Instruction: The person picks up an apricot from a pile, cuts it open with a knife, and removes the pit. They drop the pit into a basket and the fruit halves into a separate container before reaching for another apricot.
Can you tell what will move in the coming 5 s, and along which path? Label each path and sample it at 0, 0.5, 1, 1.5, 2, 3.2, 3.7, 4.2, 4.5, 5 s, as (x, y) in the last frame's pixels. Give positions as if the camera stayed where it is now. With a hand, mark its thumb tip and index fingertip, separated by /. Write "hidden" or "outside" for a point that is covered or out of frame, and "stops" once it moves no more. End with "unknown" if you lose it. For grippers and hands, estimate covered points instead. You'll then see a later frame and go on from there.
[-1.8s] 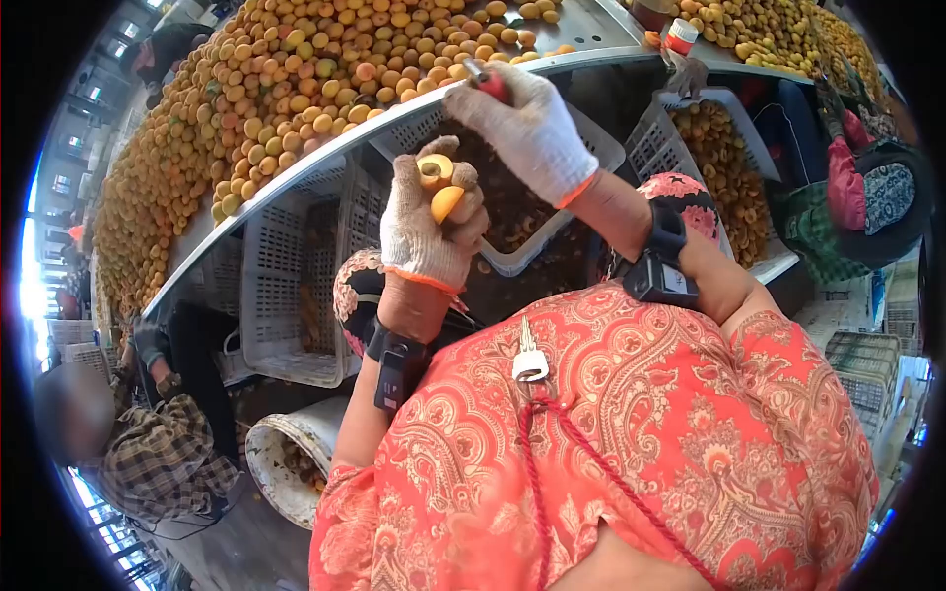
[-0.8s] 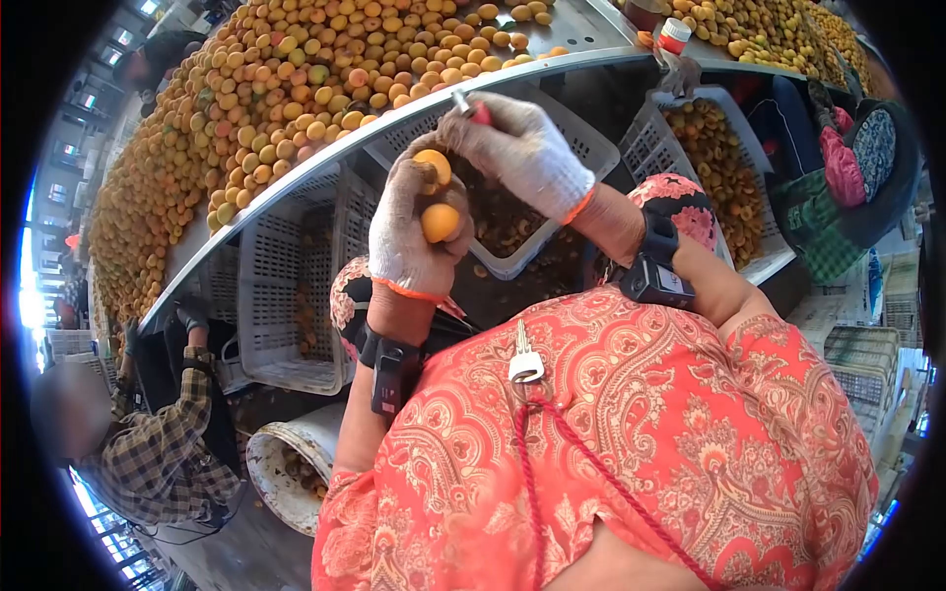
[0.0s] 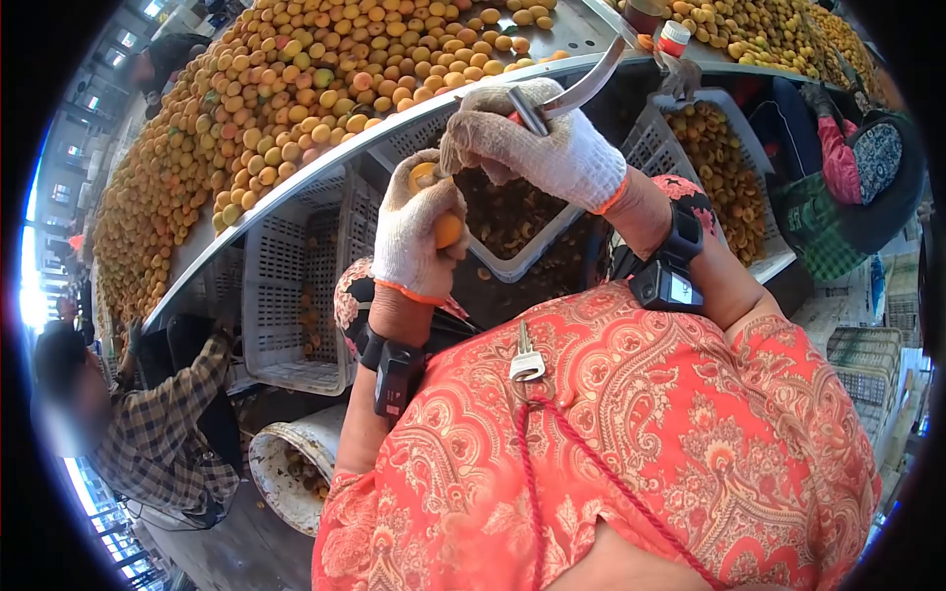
red-handled curved knife: (538, 112) (515, 136) (492, 178) (530, 137) (506, 140) (460, 122) (453, 163) stops
orange apricot: (439, 207) (445, 207) (452, 210) (321, 266) hidden hidden hidden hidden hidden hidden
yellow apricot: hidden hidden hidden hidden hidden (371, 123) (398, 147) (394, 137) (392, 134) (403, 126)
left hand: (448, 186)/(438, 154) (449, 177)/(451, 157) (421, 149)/(465, 168) (319, 221)/(326, 224) (340, 110)/(343, 104) (357, 131)/(374, 103) (404, 159)/(390, 118) (406, 148)/(385, 107) (404, 148)/(383, 106) (406, 134)/(389, 95)
right hand: (454, 127)/(463, 148) (501, 94)/(501, 137) (474, 191)/(454, 167) (488, 156)/(499, 170) (498, 163)/(496, 166) (464, 138)/(464, 161) (448, 193)/(462, 199) (455, 184)/(463, 197) (451, 186)/(462, 193) (445, 192)/(460, 196)

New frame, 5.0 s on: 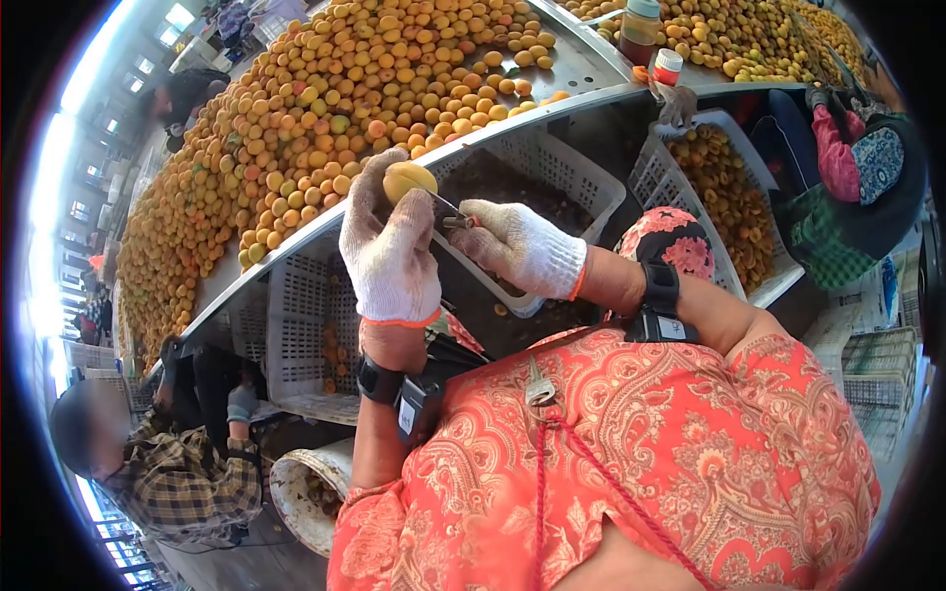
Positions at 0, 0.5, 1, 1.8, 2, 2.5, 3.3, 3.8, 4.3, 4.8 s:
red-handled curved knife: (458, 217) (458, 207) (457, 206) (460, 202) (484, 157) (486, 134) (484, 150) (473, 199) (494, 203) (554, 149)
yellow apricot: (409, 185) (408, 169) (427, 184) (420, 189) (436, 189) (449, 195) (470, 204) (472, 257) (502, 296) (471, 245)
left hand: (412, 193)/(396, 155) (389, 169)/(411, 156) (416, 179)/(425, 170) (391, 187)/(432, 186) (413, 179)/(449, 184) (487, 170)/(475, 143) (438, 183)/(475, 202) (441, 200)/(472, 190) (512, 262)/(510, 231) (424, 207)/(483, 199)
right hand: (449, 242)/(464, 243) (456, 233)/(472, 223) (454, 230)/(465, 230) (469, 237)/(467, 232) (474, 180)/(482, 174) (474, 138)/(483, 155) (469, 173)/(476, 178) (483, 229)/(475, 208) (488, 228)/(494, 207) (517, 175)/(519, 160)

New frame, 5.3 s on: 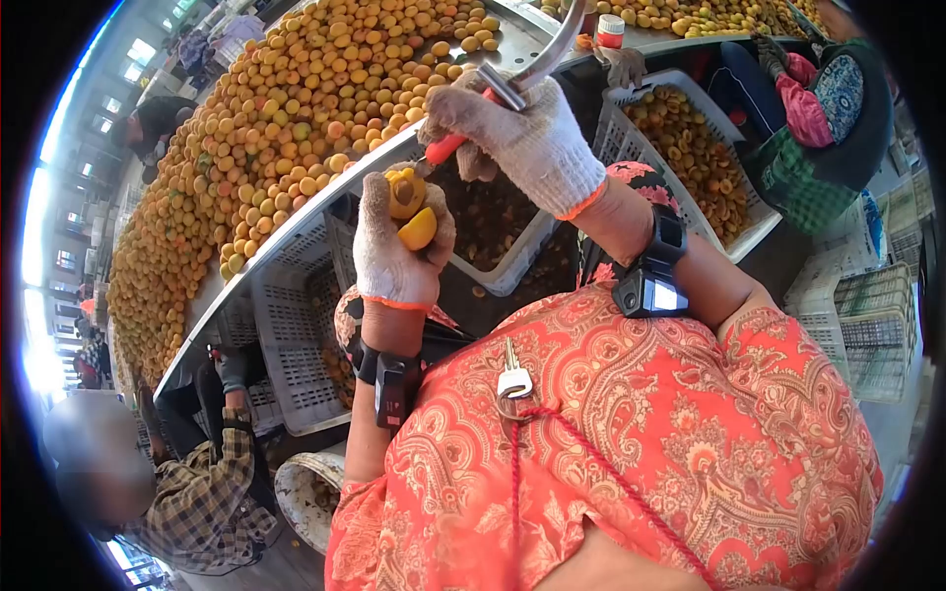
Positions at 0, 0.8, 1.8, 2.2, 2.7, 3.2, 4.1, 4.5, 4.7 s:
red-handled curved knife: (503, 92) (497, 128) (490, 152) (481, 158) (444, 181) (482, 160) (463, 131) (455, 133) (442, 127)
yellow apricot: (411, 210) (404, 209) (414, 229) (409, 217) (436, 233) (276, 339) hidden hidden hidden
golden apricot: hidden hidden hidden hidden hidden hidden (332, 164) (333, 148) (333, 139)
left hand: (366, 180)/(407, 174) (367, 185)/(378, 178) (386, 193)/(410, 178) (381, 186)/(424, 170) (399, 179)/(422, 187) (256, 301)/(251, 307) (328, 157)/(330, 149) (330, 139)/(331, 130) (331, 143)/(331, 117)
right hand: (432, 98)/(445, 124) (422, 116)/(426, 159) (462, 111)/(465, 156) (474, 113)/(468, 145) (421, 192)/(414, 175) (468, 172)/(485, 160) (458, 145)/(461, 151) (455, 144)/(455, 157) (445, 136)/(447, 154)

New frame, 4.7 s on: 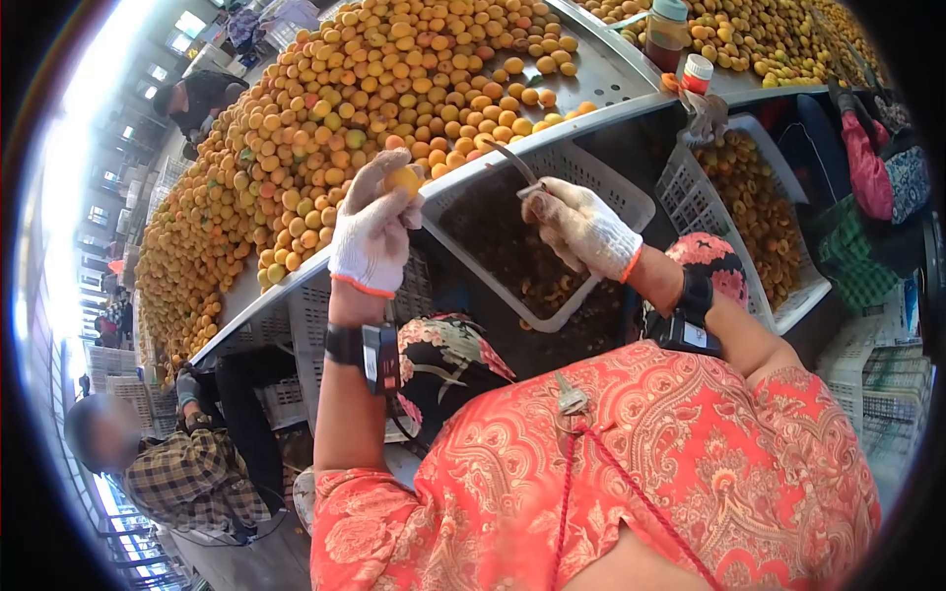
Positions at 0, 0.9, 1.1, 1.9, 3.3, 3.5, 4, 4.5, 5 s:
red-handled curved knife: (532, 186) (494, 223) (493, 225) (495, 228) (498, 231) (487, 232) (520, 183) (544, 168) (487, 213)
golden apricot: (402, 182) (447, 219) (443, 224) (449, 207) (473, 210) (465, 209) (495, 212) (525, 215) (509, 237)
left hand: (400, 188)/(400, 153) (455, 228)/(449, 191) (442, 231)/(444, 195) (450, 209)/(442, 180) (447, 206)/(471, 195) (424, 206)/(464, 194) (501, 233)/(500, 190) (526, 222)/(540, 225) (478, 226)/(536, 218)
right hand: (535, 200)/(533, 219) (510, 259)/(501, 242) (503, 265)/(497, 248) (498, 258)/(505, 246) (489, 258)/(506, 236) (484, 261)/(494, 218) (498, 211)/(527, 203) (518, 182)/(527, 188) (486, 237)/(505, 222)

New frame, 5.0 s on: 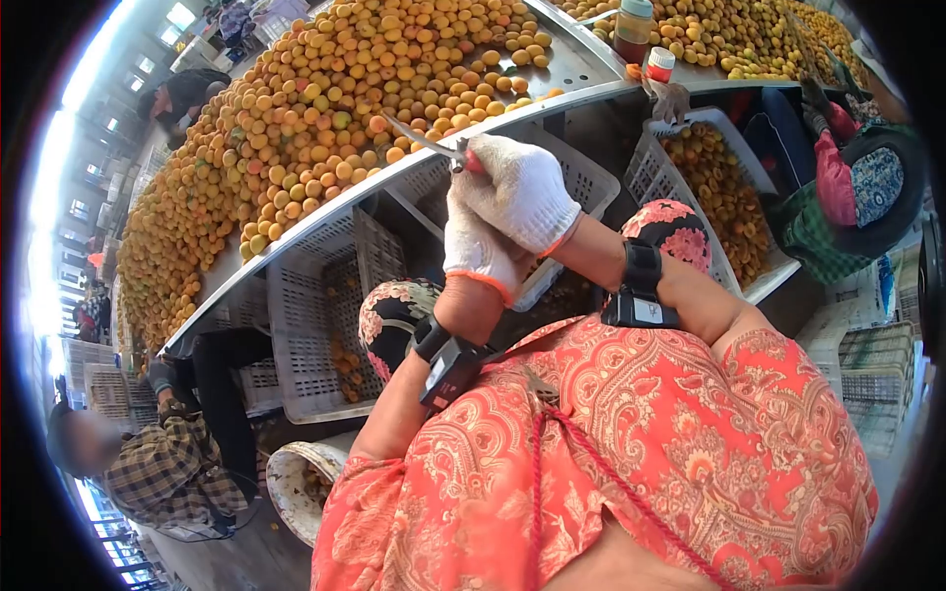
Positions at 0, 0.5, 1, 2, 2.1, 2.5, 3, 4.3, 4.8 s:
red-handled curved knife: (460, 155) (502, 108) (554, 127) (561, 123) (559, 128) (562, 152) (501, 199) (512, 159) (500, 139)
golden apricot: (479, 180) (467, 200) (471, 209) (484, 219) (483, 215) (479, 207) (455, 217) hidden hidden
left hand: (452, 169)/(504, 170) (435, 172)/(484, 173) (441, 174)/(482, 180) (470, 178)/(486, 181) (463, 176)/(488, 181) (450, 174)/(501, 179) (426, 179)/(457, 190) (400, 152)/(383, 157) (413, 136)/(420, 122)
right hand: (459, 175)/(475, 164) (480, 131)/(493, 142) (491, 123)/(498, 146) (509, 118)/(511, 149) (519, 117)/(516, 145) (537, 118)/(522, 133) (479, 203)/(464, 186) (513, 177)/(509, 184) (500, 153)/(497, 167)

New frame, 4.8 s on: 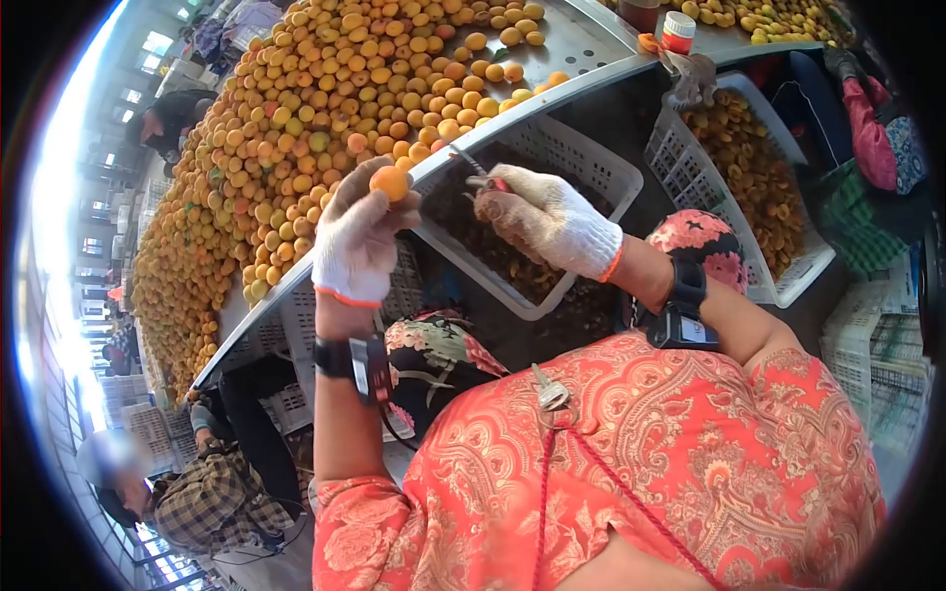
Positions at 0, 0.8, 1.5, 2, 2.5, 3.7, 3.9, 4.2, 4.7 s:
red-handled curved knife: (486, 179) (463, 260) (469, 248) (481, 191) (511, 183) (472, 216) (456, 234) (467, 213) (519, 189)
small deep-orange apricot: (389, 183) (397, 240) (419, 218) (435, 233) (453, 250) (463, 280) (478, 299) (387, 323) (302, 346)
left hand: (378, 191)/(387, 162) (410, 246)/(375, 214) (387, 221)/(432, 205) (475, 252)/(462, 205) (399, 265)/(435, 232) (441, 241)/(460, 244) (449, 237)/(473, 240) (456, 230)/(496, 242) (285, 310)/(290, 312)
right hand: (488, 200)/(488, 214) (468, 291)/(486, 292) (469, 273)/(483, 252) (467, 240)/(486, 216) (492, 221)/(473, 225) (474, 245)/(469, 248) (475, 269)/(470, 243) (481, 247)/(484, 233) (512, 215)/(528, 208)

